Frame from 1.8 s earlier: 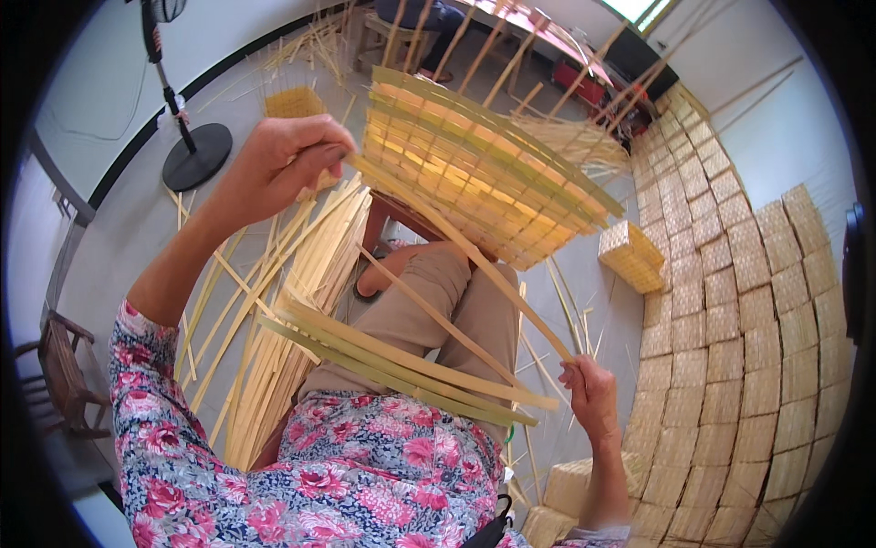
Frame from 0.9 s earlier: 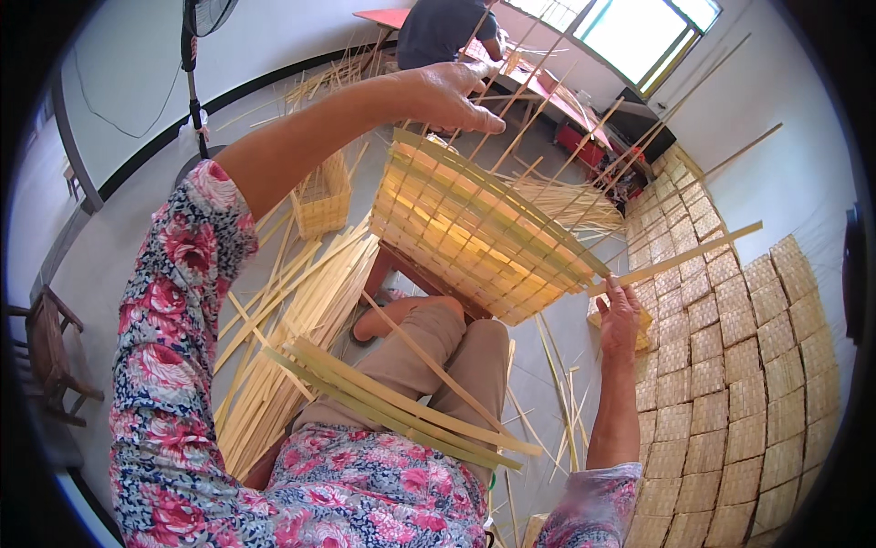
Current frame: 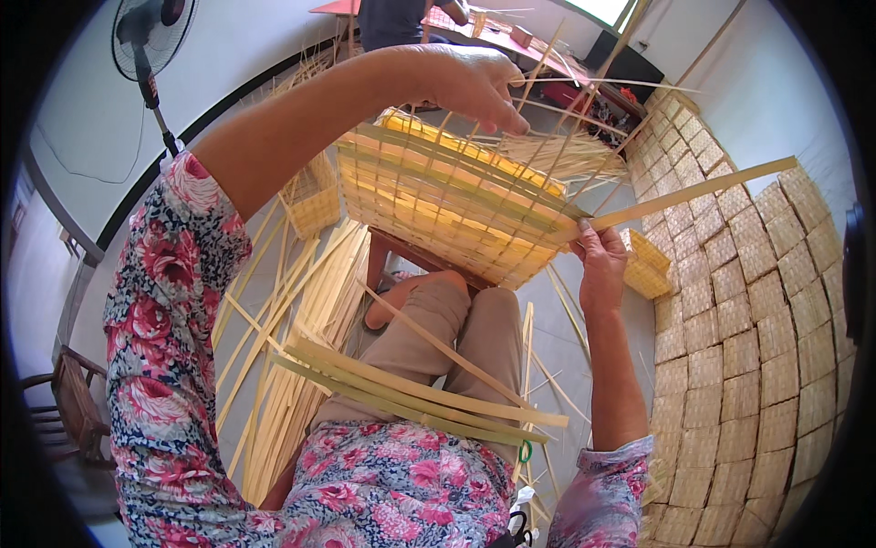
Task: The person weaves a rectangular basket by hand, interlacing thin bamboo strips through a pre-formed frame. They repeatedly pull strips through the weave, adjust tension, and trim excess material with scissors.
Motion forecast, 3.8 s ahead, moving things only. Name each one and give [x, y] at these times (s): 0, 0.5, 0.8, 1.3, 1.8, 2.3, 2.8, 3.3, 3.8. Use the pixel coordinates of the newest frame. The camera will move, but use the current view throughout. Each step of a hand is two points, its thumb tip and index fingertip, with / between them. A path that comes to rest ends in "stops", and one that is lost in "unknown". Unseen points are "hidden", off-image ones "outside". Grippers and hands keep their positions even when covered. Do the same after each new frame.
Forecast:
large unfinished woven bamboo basket: [452, 199] [449, 203] [455, 208] [455, 214] [446, 198] [434, 191] [427, 191] [423, 191] [416, 164]
wide yellow bamboo strip: [691, 192] [697, 186] [695, 189] [694, 182] [689, 160] [684, 156] [691, 154] [673, 126] [744, 127]
left hand: [524, 127]/[521, 81] [559, 178]/[541, 169] [584, 156]/[591, 121] [608, 175]/[613, 174] [547, 204]/[573, 200] [529, 203]/[551, 197] [536, 200]/[582, 181] [548, 214]/[607, 209] [516, 220]/[558, 219]
right hand: [585, 220]/[581, 222] [583, 216]/[579, 221] [584, 218]/[580, 220] [583, 214]/[578, 212] [598, 202]/[599, 186] [607, 183]/[605, 170] [614, 164]/[608, 148] [586, 206]/[579, 189] [633, 183]/[617, 189]

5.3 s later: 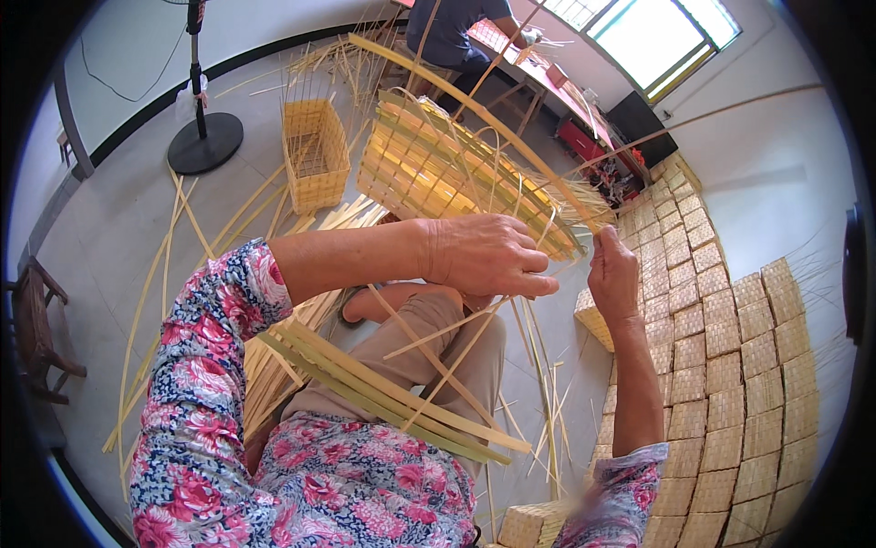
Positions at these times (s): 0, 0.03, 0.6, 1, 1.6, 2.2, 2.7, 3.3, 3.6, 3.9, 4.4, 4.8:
large unfinished woven bamboo basket: [458, 178] [459, 178] [483, 198] [476, 198] [476, 198] [480, 211] [488, 203] [492, 221] [497, 217] [512, 231] [494, 231] [497, 292]
wide yellow bamboo strip: [486, 116] [487, 116] [516, 142] [509, 129] [508, 141] [517, 160] [521, 158] [530, 178] [526, 178] [526, 190] [515, 191] hidden
left hand: [513, 290]/[544, 286] [514, 290]/[546, 287] outside [464, 145]/[497, 113] [466, 143]/[488, 118] [487, 134]/[488, 132] [496, 137]/[494, 136] [504, 168]/[510, 157] [497, 164]/[510, 156] [497, 157]/[502, 149] [484, 166]/[494, 153] [359, 284]/[380, 269]
right hand: [598, 243]/[599, 247] [597, 244]/[598, 248] [605, 231]/[604, 233] [616, 237]/[613, 235] [612, 244]/[609, 245] [620, 252]/[619, 244] [618, 257]/[617, 253] [633, 280]/[629, 275] [624, 280]/[622, 275] [623, 282]/[621, 273] [620, 282]/[618, 276] [591, 349]/[585, 342]

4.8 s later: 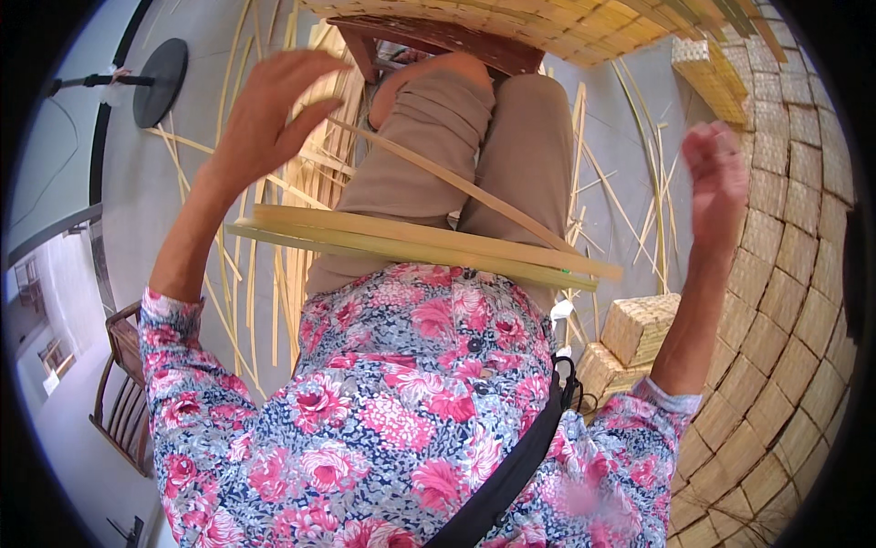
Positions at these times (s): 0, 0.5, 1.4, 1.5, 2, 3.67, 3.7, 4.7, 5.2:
green bamboo strip: [411, 258] [411, 258] [411, 258] [411, 258] [432, 247] [500, 156] [489, 186] [537, 287] [512, 272]
yellow-green bamboo strip: [418, 248] [418, 248] [441, 199] [438, 201] [430, 222] [492, 248] stops
left hand: [322, 94]/[340, 60] [294, 134]/[303, 89] [288, 219]/[296, 202] [282, 238]/[287, 217] [281, 238]/[291, 222] [199, 155]/[205, 145] [212, 175]/[217, 163] [435, 241]/[442, 216] [417, 152]/[435, 129]
right hand: [717, 145]/[709, 129] [598, 236]/[592, 242] [606, 214]/[598, 203] [609, 229]/[600, 218] [610, 255]/[602, 253] [653, 189]/[647, 190] [638, 210]/[633, 210] [527, 298]/[521, 298] [536, 287]/[530, 290]

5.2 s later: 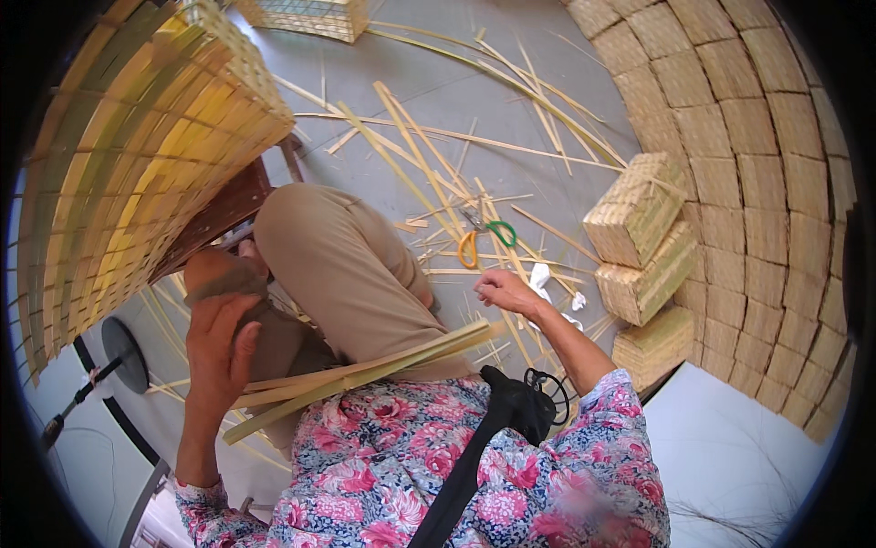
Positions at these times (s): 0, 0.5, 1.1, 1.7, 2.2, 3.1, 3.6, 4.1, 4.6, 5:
green bamboo strip: [363, 379] [363, 379] [363, 379] hidden hidden hidden hidden hidden [326, 358] [252, 419]
pale cream bamboo strip: [527, 89] [527, 89] [527, 89] [527, 89] [527, 89] [527, 89] [528, 94] [498, 100] [667, 67] hidden
left hand: [262, 334]/[258, 307] [462, 397]/[495, 355] [470, 453]/[511, 453] [556, 369]/[575, 364] [466, 81]/[468, 76] [482, 87]/[491, 80] [475, 104]/[484, 101] [453, 104]/[443, 110] [315, 173]/[313, 186] unknown
right hand: [478, 288]/[477, 292] [480, 245]/[478, 250] [489, 265]/[490, 271] [405, 362]/[396, 323] [406, 351]/[387, 323] [553, 124]/[554, 114] [544, 136]/[549, 120] [408, 348]/[398, 320] [367, 353]/[353, 346] [351, 384]/[324, 377]

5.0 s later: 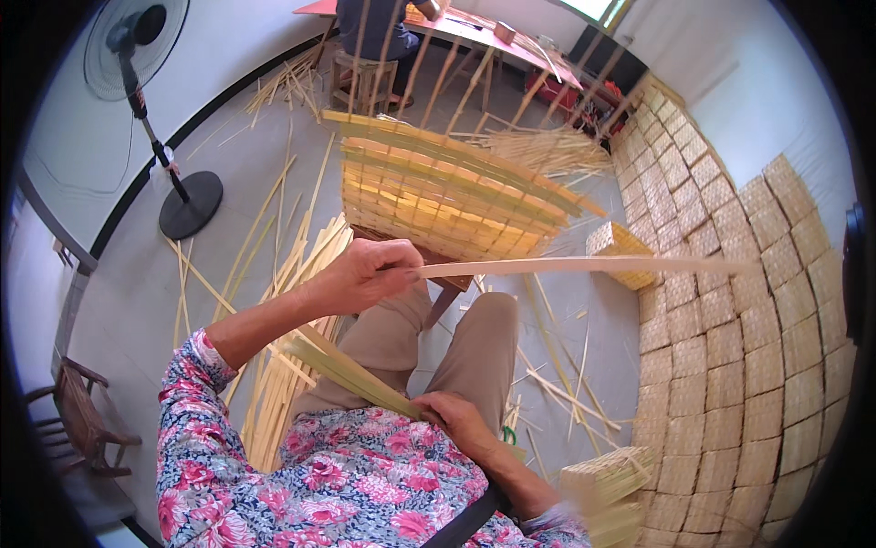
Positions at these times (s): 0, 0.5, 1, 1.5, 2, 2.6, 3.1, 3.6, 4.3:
large unfinished woven bamboo basket: [452, 192] [452, 192] [452, 192] [465, 187] [464, 188] [476, 187] [470, 191] [476, 188] [440, 201]
green bamboo strip: [370, 386] [410, 384] stops
wide yellow bamboo strip: [395, 353] [395, 353] [395, 353] [395, 353] [395, 353] [395, 353] [395, 353] [395, 353] [436, 343]
pale cream bamboo strip: [575, 264] [601, 278] [651, 225] [626, 207] [633, 208] [640, 208] [655, 204] [703, 322] [571, 380]
left hand: [418, 274]/[418, 274] [465, 279]/[464, 272] [438, 54]/[433, 26] [463, 74]/[466, 55] [550, 115]/[564, 107] [588, 167]/[620, 151] [592, 205]/[593, 206] [592, 188]/[598, 189] [568, 188]/[569, 185]
right hand: [425, 414]/[418, 400] [515, 286]/[496, 275] [630, 229]/[621, 223] [612, 214]/[606, 206] [609, 212]/[603, 206] [609, 210]/[599, 203] [615, 206]/[607, 202] [736, 332]/[734, 324] [580, 380]/[574, 380]

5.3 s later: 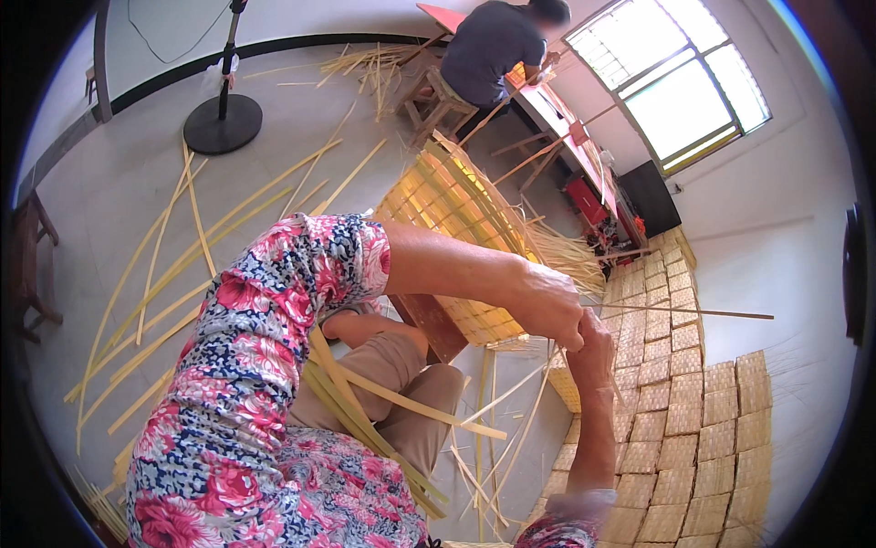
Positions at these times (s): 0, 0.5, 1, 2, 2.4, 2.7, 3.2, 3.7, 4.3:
large unfinished woven bamboo basket: [458, 240] [469, 248] [484, 251] [487, 264] [483, 269] [484, 271] [486, 271] [480, 263] [480, 275]
pale cream bamboo strip: [524, 328] [533, 234] [550, 247] [536, 286] [530, 292] [530, 294] [524, 273] [514, 254] [508, 245]
left hand: [550, 335]/[562, 340] [655, 128]/[644, 85] [485, 212]/[520, 192] [523, 307]/[552, 298] [548, 321]/[543, 316] [549, 326]/[542, 321] [543, 322]/[542, 319] [540, 315]/[539, 312] [540, 323]/[537, 317]
right hand: [576, 321]/[577, 323] [604, 330]/[610, 310] [596, 327]/[592, 313] [564, 345]/[562, 332] [559, 345]/[560, 330] [553, 353]/[556, 337] [538, 346]/[548, 336] [534, 349]/[552, 332] [577, 346]/[572, 336]

